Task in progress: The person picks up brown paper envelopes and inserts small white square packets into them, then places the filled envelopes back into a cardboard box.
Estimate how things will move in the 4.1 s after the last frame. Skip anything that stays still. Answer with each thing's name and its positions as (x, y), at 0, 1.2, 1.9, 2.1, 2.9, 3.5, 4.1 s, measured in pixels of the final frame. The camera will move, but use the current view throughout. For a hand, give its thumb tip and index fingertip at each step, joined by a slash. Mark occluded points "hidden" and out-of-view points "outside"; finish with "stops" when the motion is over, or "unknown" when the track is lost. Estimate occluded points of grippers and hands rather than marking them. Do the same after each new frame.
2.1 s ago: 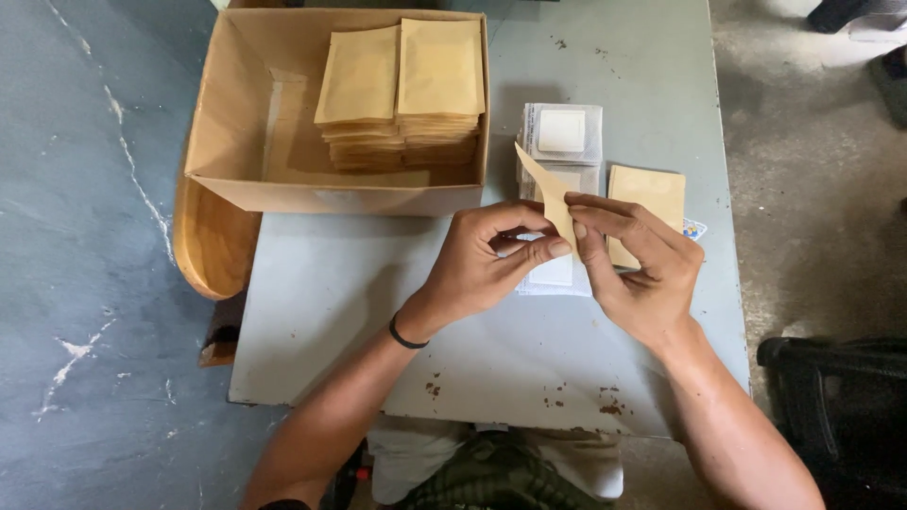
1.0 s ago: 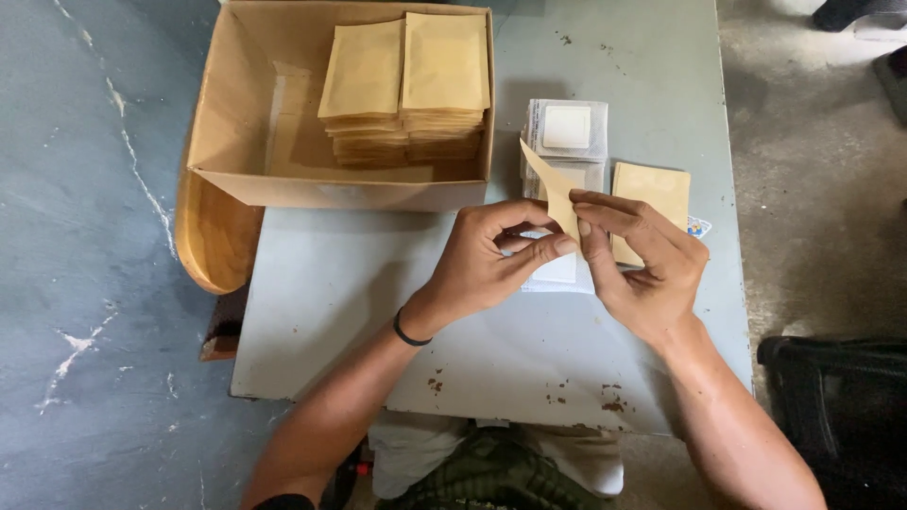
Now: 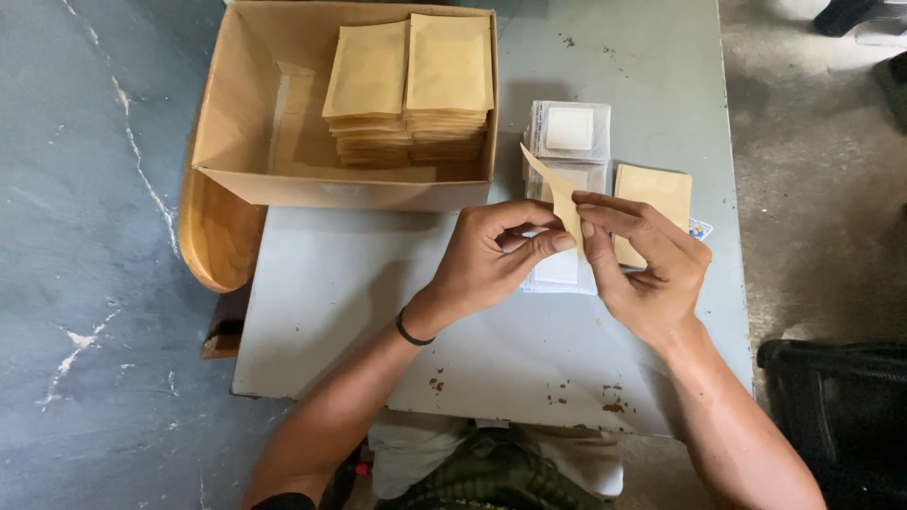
brown paper envelope: (561, 197) (559, 197) (548, 178) (552, 186) (590, 168) (585, 165) (580, 173)
left hand: (564, 237)/(564, 237) (559, 229)/(551, 229) (556, 238)/(538, 240) (572, 244)/(567, 240) (497, 176)/(488, 186) (504, 179)/(494, 187) (498, 178)/(501, 158)
right hand: (589, 216)/(576, 212) (578, 222)/(568, 214) (570, 233)/(565, 218) (597, 221)/(585, 211) (623, 206)/(668, 225) (675, 192)/(641, 193) (626, 195)/(629, 201)

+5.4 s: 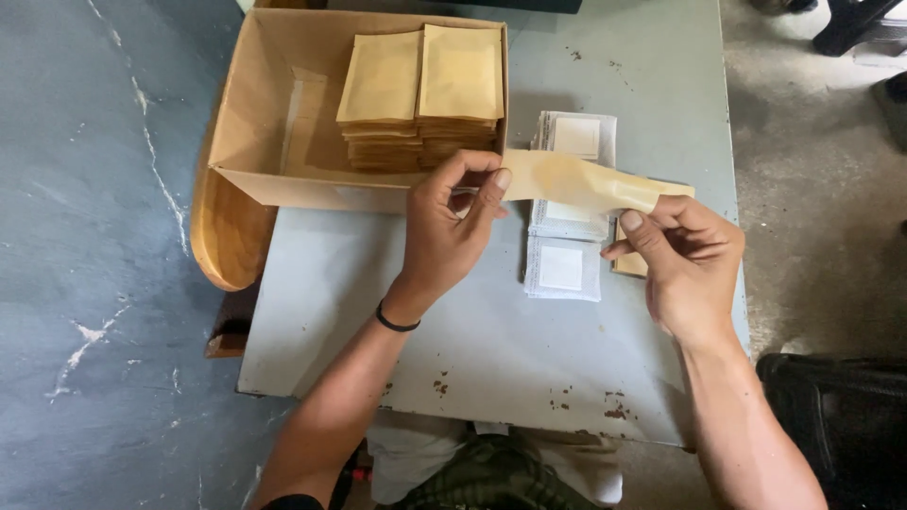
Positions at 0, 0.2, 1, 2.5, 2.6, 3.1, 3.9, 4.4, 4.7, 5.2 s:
brown paper envelope: (587, 183) (583, 183) (583, 187) (517, 192) (500, 199) (497, 196) (466, 177) (491, 187) (489, 183) (485, 182)
left hand: (504, 176)/(504, 181) (496, 173)/(502, 177) (498, 177)/(504, 179) (512, 181)/(554, 159) (500, 176)/(557, 169) (451, 167)/(536, 152) (478, 165)/(511, 137) (508, 183)/(542, 159) (504, 179)/(538, 156) (498, 177)/(534, 152)
right hand: (629, 219)/(630, 214) (632, 220)/(629, 204) (645, 216)/(642, 222) (497, 317)/(513, 251) (488, 319)/(499, 260) (483, 322)/(491, 249) (575, 243)/(569, 234) (541, 295)/(548, 258) stops

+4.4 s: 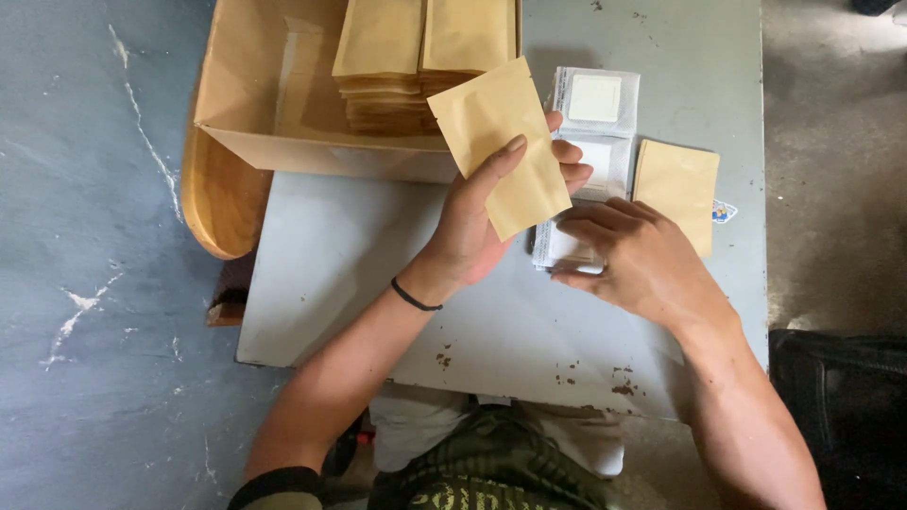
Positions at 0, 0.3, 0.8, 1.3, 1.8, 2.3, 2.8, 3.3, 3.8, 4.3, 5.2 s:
brown paper envelope: (500, 149) (498, 145) (493, 143) (479, 136) (470, 130) (466, 129) (488, 138) (497, 141) (507, 145) (514, 146) (506, 147)
white square packet: (565, 244) (565, 244) (569, 241) (565, 232) (568, 222) (574, 225) (553, 244) (555, 249) (558, 246) (556, 246) (549, 242)
left hand: (519, 145)/(557, 118) (515, 140)/(553, 114) (509, 137)/(549, 109) (490, 124)/(537, 103) (480, 116)/(526, 93) (460, 107)/(523, 83) (478, 117)/(536, 88) (487, 118)/(549, 88) (508, 133)/(563, 103) (531, 154)/(575, 116) (523, 147)/(566, 100)
right hand: (551, 269)/(559, 229) (559, 267)/(563, 228) (558, 267)/(557, 223) (564, 259)/(566, 227) (579, 247)/(566, 224) (587, 223)/(602, 215) (566, 233)/(557, 225) (575, 221)/(550, 227) (575, 221)/(556, 233) (562, 239)/(558, 228) (559, 252)/(564, 228)

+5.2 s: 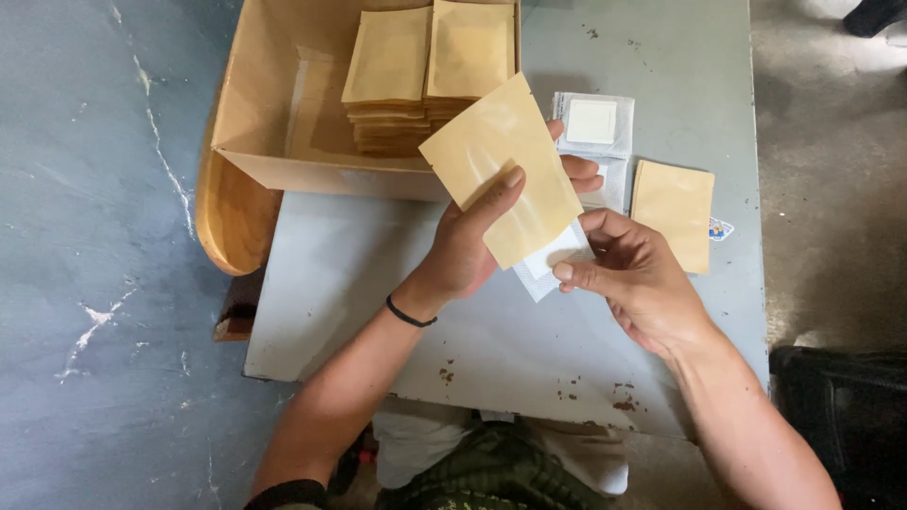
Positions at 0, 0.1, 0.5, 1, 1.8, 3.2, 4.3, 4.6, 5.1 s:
brown paper envelope: (505, 171) (505, 171) (514, 176) (558, 121) (505, 165) (498, 163) (517, 175) (521, 179) (528, 184)
white square packet: (546, 261) (545, 262) (548, 268) (603, 218) (549, 247) (532, 231) hidden hidden hidden
left hand: (520, 173)/(561, 127) (521, 177)/(561, 125) (534, 186)/(570, 136) (563, 213)/(546, 147) (517, 166)/(551, 119) (498, 153)/(545, 130) (530, 170)/(572, 146) (532, 173)/(576, 152) (544, 179)/(587, 161)
right hand: (557, 270)/(562, 246) (557, 267)/(561, 240) (559, 265)/(562, 235) (652, 182)/(572, 221) (560, 247)/(554, 244) (556, 254)/(543, 226) (562, 250)/(545, 227) (557, 256)/(539, 233) (553, 261)/(541, 241)

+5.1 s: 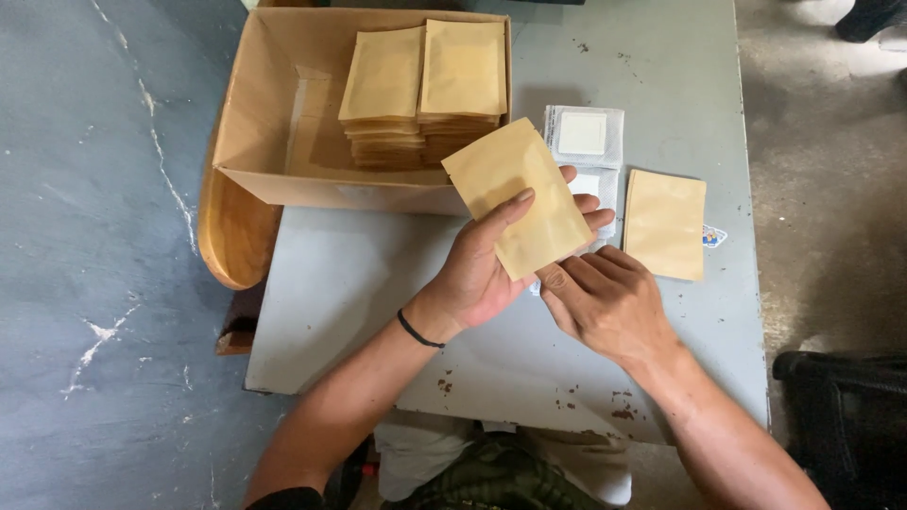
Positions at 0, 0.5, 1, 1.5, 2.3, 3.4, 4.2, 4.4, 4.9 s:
brown paper envelope: (519, 198) (522, 188) (553, 209) (590, 193) (583, 191) (596, 161) (590, 162) (576, 157) (577, 160)
left hand: (532, 194)/(575, 176) (539, 193)/(582, 164) (528, 198)/(528, 236) (568, 240)/(564, 226) (580, 245)/(577, 212) (556, 223)/(554, 234) (551, 220)/(552, 228) (554, 214)/(561, 209) (549, 224)/(556, 218)
right hand: (545, 272)/(533, 253) (612, 245)/(635, 236) (570, 255)/(574, 258) (636, 208)/(620, 227) (575, 234)/(573, 236) (589, 219)/(587, 235) (601, 222)/(601, 238) stops

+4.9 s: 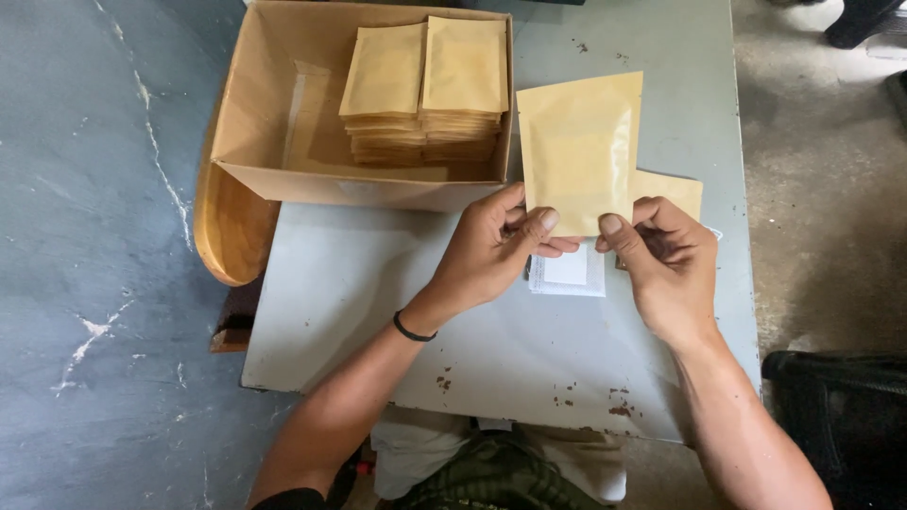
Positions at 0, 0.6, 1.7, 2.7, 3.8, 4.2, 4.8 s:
brown paper envelope: (580, 157) (597, 167) (587, 182) (571, 213) (570, 241) (571, 244) (565, 225)
left hand: (552, 220)/(558, 215) (560, 220)/(545, 236) (559, 233)/(552, 217) (564, 218)/(556, 214) (557, 221)/(538, 251) (575, 236)/(560, 248) (554, 215)/(532, 243)
right hand: (605, 219)/(605, 235) (583, 222)/(587, 230) (571, 233)/(583, 226) (588, 232)/(595, 237) (579, 233)/(584, 236) (585, 226)/(588, 228) (573, 229)/(571, 237)

